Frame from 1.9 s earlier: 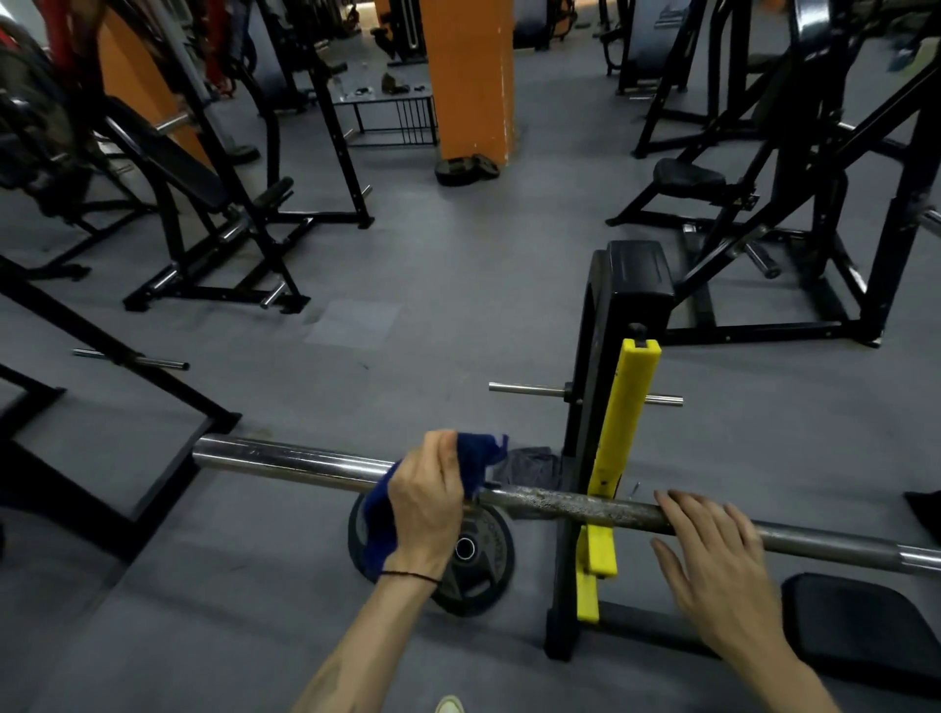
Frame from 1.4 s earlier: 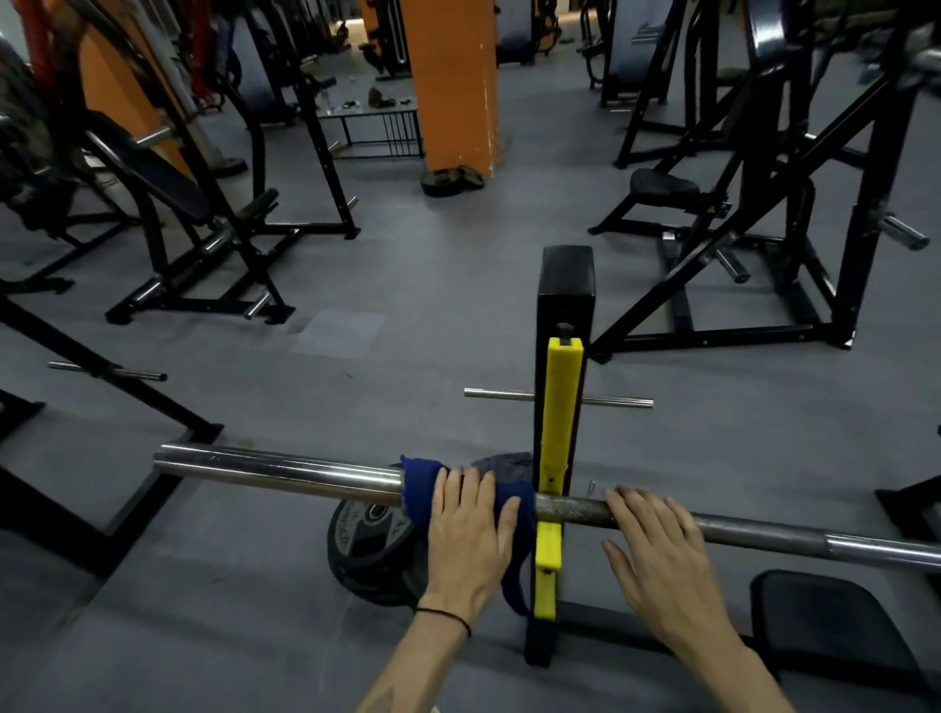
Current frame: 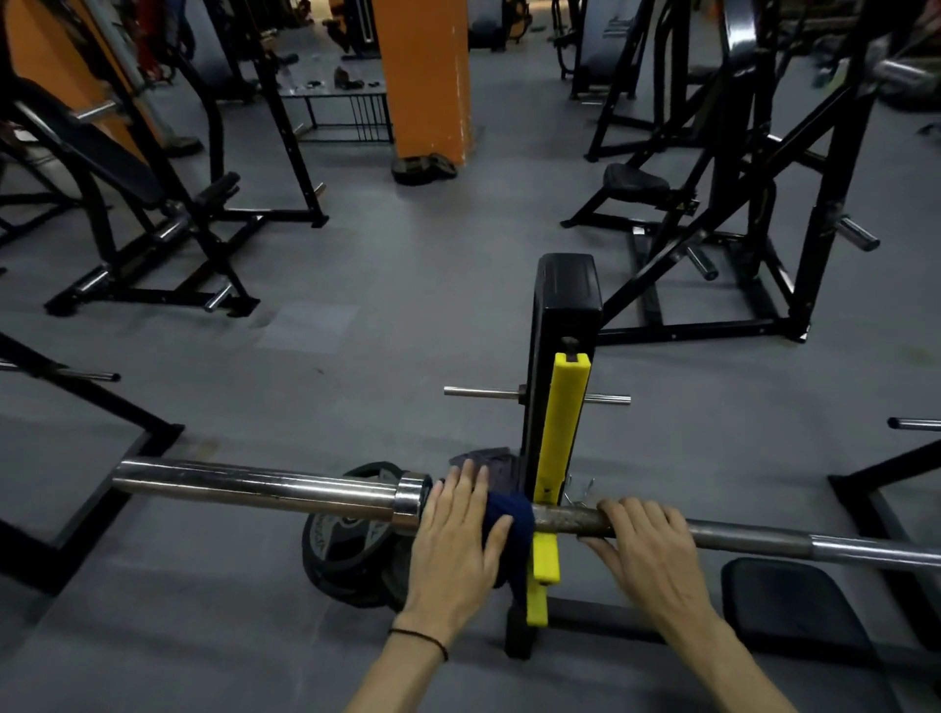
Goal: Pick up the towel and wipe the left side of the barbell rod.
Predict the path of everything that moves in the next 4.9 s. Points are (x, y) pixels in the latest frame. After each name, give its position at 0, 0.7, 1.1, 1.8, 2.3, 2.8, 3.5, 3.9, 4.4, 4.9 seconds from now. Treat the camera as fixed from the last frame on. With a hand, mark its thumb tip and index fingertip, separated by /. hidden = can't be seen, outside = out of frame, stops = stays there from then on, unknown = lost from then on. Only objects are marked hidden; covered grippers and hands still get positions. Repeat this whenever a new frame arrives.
blue towel: (507, 522) (513, 516) (508, 517) (472, 512) (469, 513) (465, 517) (501, 522) (465, 514) (467, 508) (460, 519)
left hand: (503, 513)/(481, 467) (515, 508)/(488, 472) (503, 543)/(487, 495) (575, 534)/(534, 467) (582, 544)/(531, 473) (578, 556)/(527, 484) (516, 542)/(468, 478) (568, 563)/(524, 485) (572, 557)/(527, 485) (568, 567)/(521, 493)
right hand: (586, 527)/(611, 510) (580, 523)/(602, 518) (585, 523)/(608, 519) (583, 518)/(602, 515) (585, 529)/(603, 509) (580, 510)/(583, 514) (597, 535)/(605, 512) (591, 519)/(606, 522) (601, 528)/(626, 512) (604, 528)/(622, 517)

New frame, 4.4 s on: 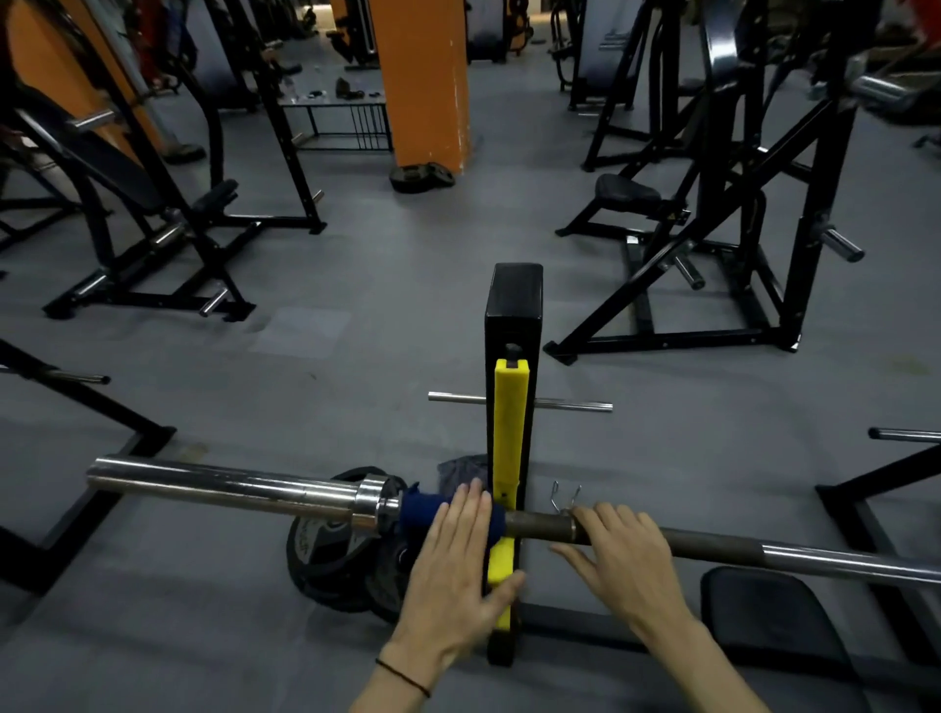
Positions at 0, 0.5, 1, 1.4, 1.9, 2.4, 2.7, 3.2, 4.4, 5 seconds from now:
blue towel: (422, 515) (414, 525) (420, 525) (423, 528) (424, 523) (422, 524) (458, 529) (459, 528) (454, 524) (404, 522)
left hand: (523, 564)/(483, 492) (518, 574)/(476, 499) (531, 575)/(482, 499) (538, 575)/(484, 500) (531, 584)/(484, 502) (526, 577)/(482, 495) (475, 551)/(425, 484) (485, 550)/(426, 489) (466, 552)/(424, 484) (380, 514)/(357, 454)
right hand: (555, 535)/(582, 519) (554, 535)/(578, 524) (559, 541)/(579, 523) (561, 549)/(581, 517) (562, 541)/(585, 528) (555, 534)/(583, 529) (568, 549)/(582, 516) (567, 542)/(580, 516) (564, 542)/(566, 506) (410, 548)/(429, 491)

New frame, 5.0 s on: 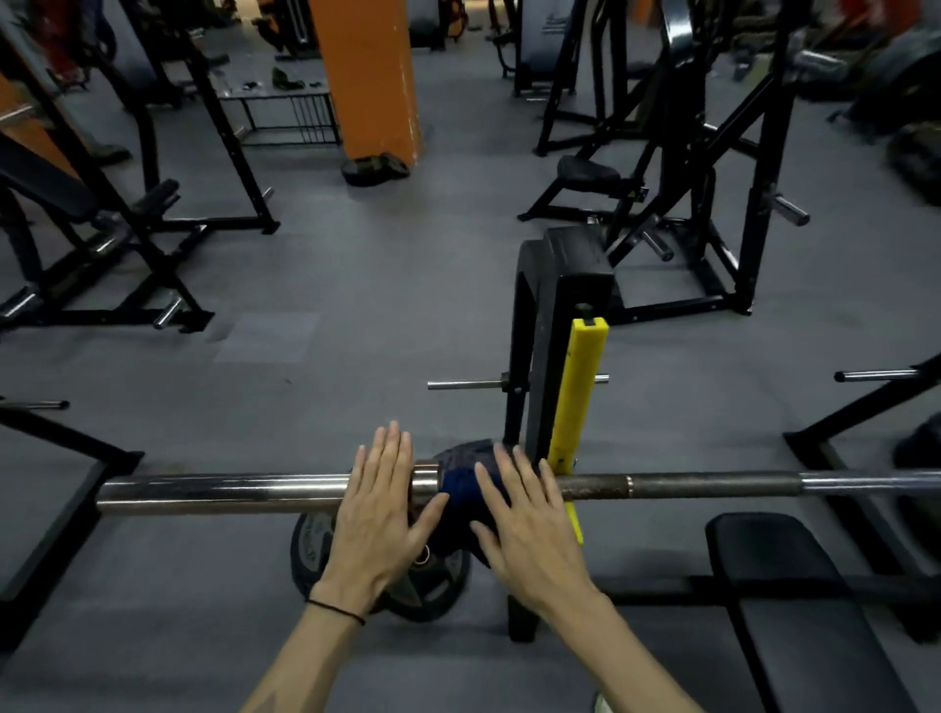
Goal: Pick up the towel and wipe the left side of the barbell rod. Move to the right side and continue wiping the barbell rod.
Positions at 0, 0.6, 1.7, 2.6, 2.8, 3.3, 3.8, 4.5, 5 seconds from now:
blue towel: (465, 497) (456, 491) (575, 495) (651, 492) (647, 491) (656, 505) (674, 494) (628, 494) (638, 491)
steel barbell: (576, 487) (561, 487) (532, 491) (519, 487) (521, 486) (527, 489) (542, 488) (556, 489) (563, 488)
left hand: (442, 491)/(404, 436) (428, 502)/(397, 444) (524, 488)/(490, 425) (528, 507)/(498, 456) (519, 507)/(501, 453) (543, 507)/(503, 454) (537, 492)/(510, 470) (506, 467)/(500, 488) (529, 472)/(519, 492)
right hand: (476, 521)/(483, 464) (448, 529)/(469, 455) (626, 455)/(625, 415) (555, 503)/(560, 482) (553, 524)/(548, 484) (551, 531)/(554, 478) (570, 519)/(579, 461) (635, 485)/(645, 456) (629, 491)/(653, 455)

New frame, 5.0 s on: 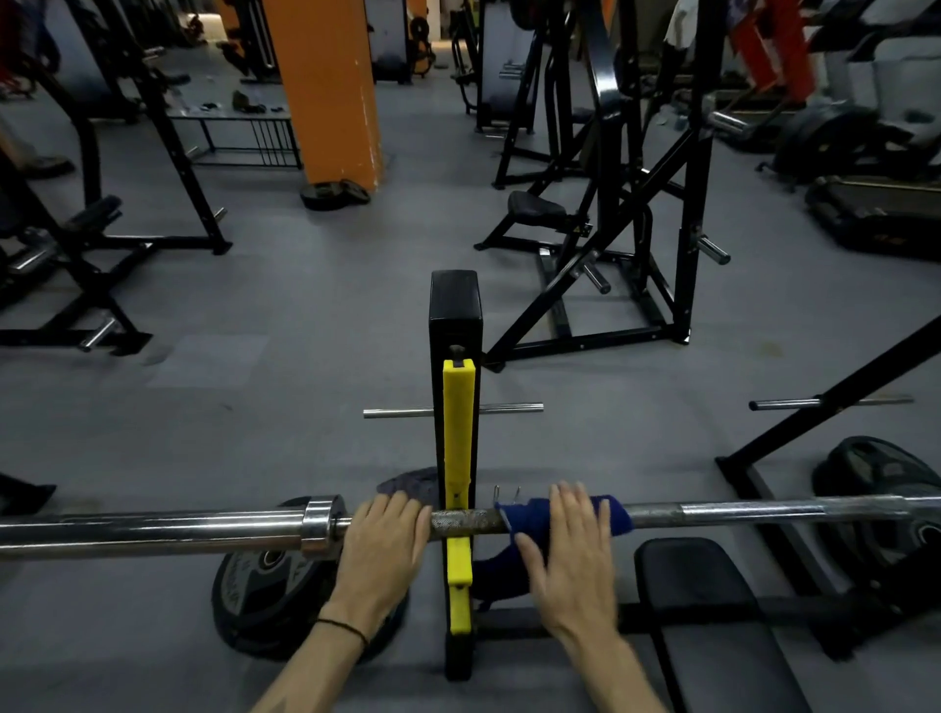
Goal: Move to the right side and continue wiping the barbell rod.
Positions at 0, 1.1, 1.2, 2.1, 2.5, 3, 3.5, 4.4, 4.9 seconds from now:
blue towel: (534, 525) (574, 514) (556, 526) (599, 523) (530, 534) (519, 536) (517, 541) (507, 538) (530, 538)
left hand: (427, 508)/(417, 529) (421, 491)/(405, 534) (420, 492)/(407, 534) (410, 517)/(400, 527) (420, 519)/(411, 517) (435, 533)/(415, 501) (441, 532)/(411, 515) (420, 519)/(416, 519) (427, 523)/(422, 495)
right hand: (522, 525)/(551, 487) (485, 524)/(512, 485) (462, 524)/(473, 487) (514, 495)/(515, 519) (553, 501)/(558, 523) (538, 511)/(549, 517) (539, 507)/(551, 521) (520, 513)/(533, 524) (552, 516)/(556, 506)

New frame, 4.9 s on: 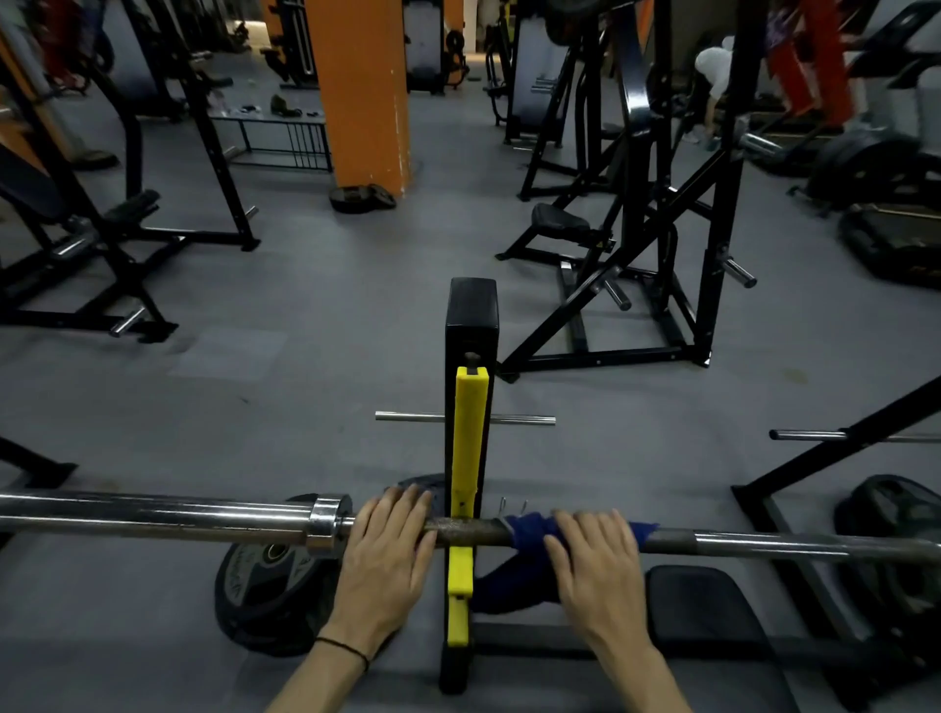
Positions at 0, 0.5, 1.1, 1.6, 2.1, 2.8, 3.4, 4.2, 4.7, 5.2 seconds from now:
blue towel: (532, 551) (536, 548) (616, 530) (596, 562) (580, 556) (551, 551) (648, 550) (519, 549) (587, 537) (588, 540)
left hand: (430, 529)/(427, 499) (437, 532)/(420, 513) (446, 514)/(418, 528) (426, 501)/(412, 522) (420, 530)/(412, 513) (433, 514)/(417, 532) (431, 514)/(417, 534) (429, 515)/(414, 535) (431, 514)/(416, 531) (414, 480)/(416, 494)
right hand: (556, 531)/(562, 521) (561, 527)/(566, 520) (553, 517)/(552, 523) (636, 512)/(630, 532) (613, 501)/(614, 533) (579, 508)/(579, 538) (562, 515)/(561, 535) (549, 511)/(558, 536) (505, 503)/(510, 529) (499, 506)/(496, 528)

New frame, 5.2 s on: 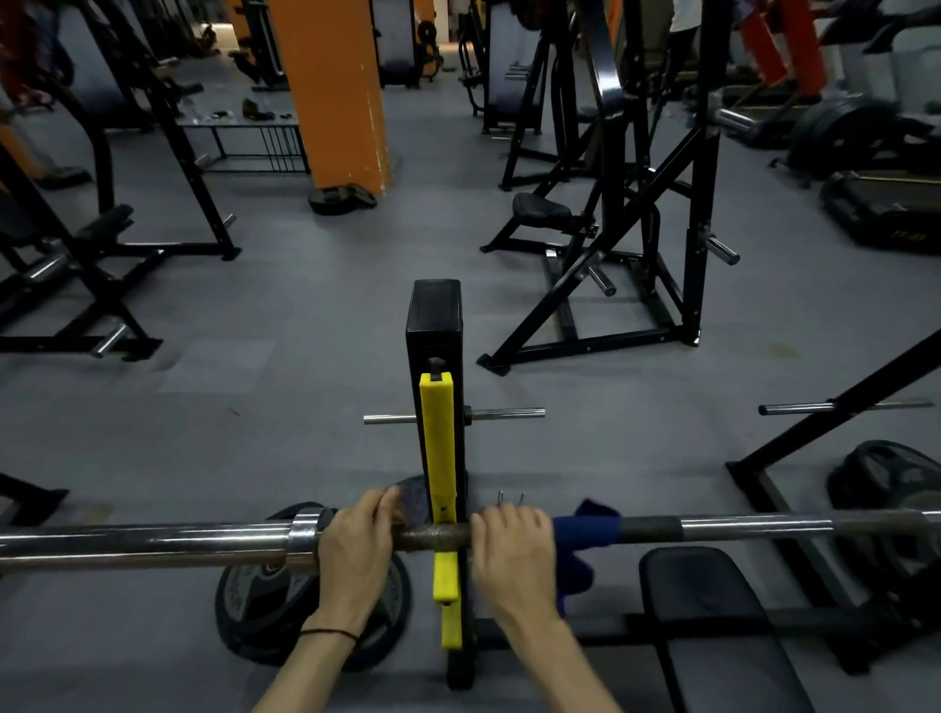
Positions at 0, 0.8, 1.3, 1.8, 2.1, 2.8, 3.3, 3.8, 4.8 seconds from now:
blue towel: (573, 538) (556, 544) (490, 542) (496, 543) (590, 540) (591, 542) (656, 543) (611, 548) (614, 556)
left hand: (394, 489)/(399, 503) (426, 516)/(415, 508) (417, 524)/(414, 525) (415, 516)/(411, 518) (417, 508)/(408, 535) (414, 512)/(397, 552) (388, 555)/(393, 539) (419, 519)/(414, 535) (418, 531)/(408, 519)
right hand: (482, 509)/(482, 532) (594, 507)/(596, 532) (506, 517)/(515, 533) (509, 519)/(517, 530) (626, 508)/(621, 532) (506, 520)/(509, 535) (567, 518)/(566, 534) (651, 517)/(642, 535) (665, 516)/(673, 523)

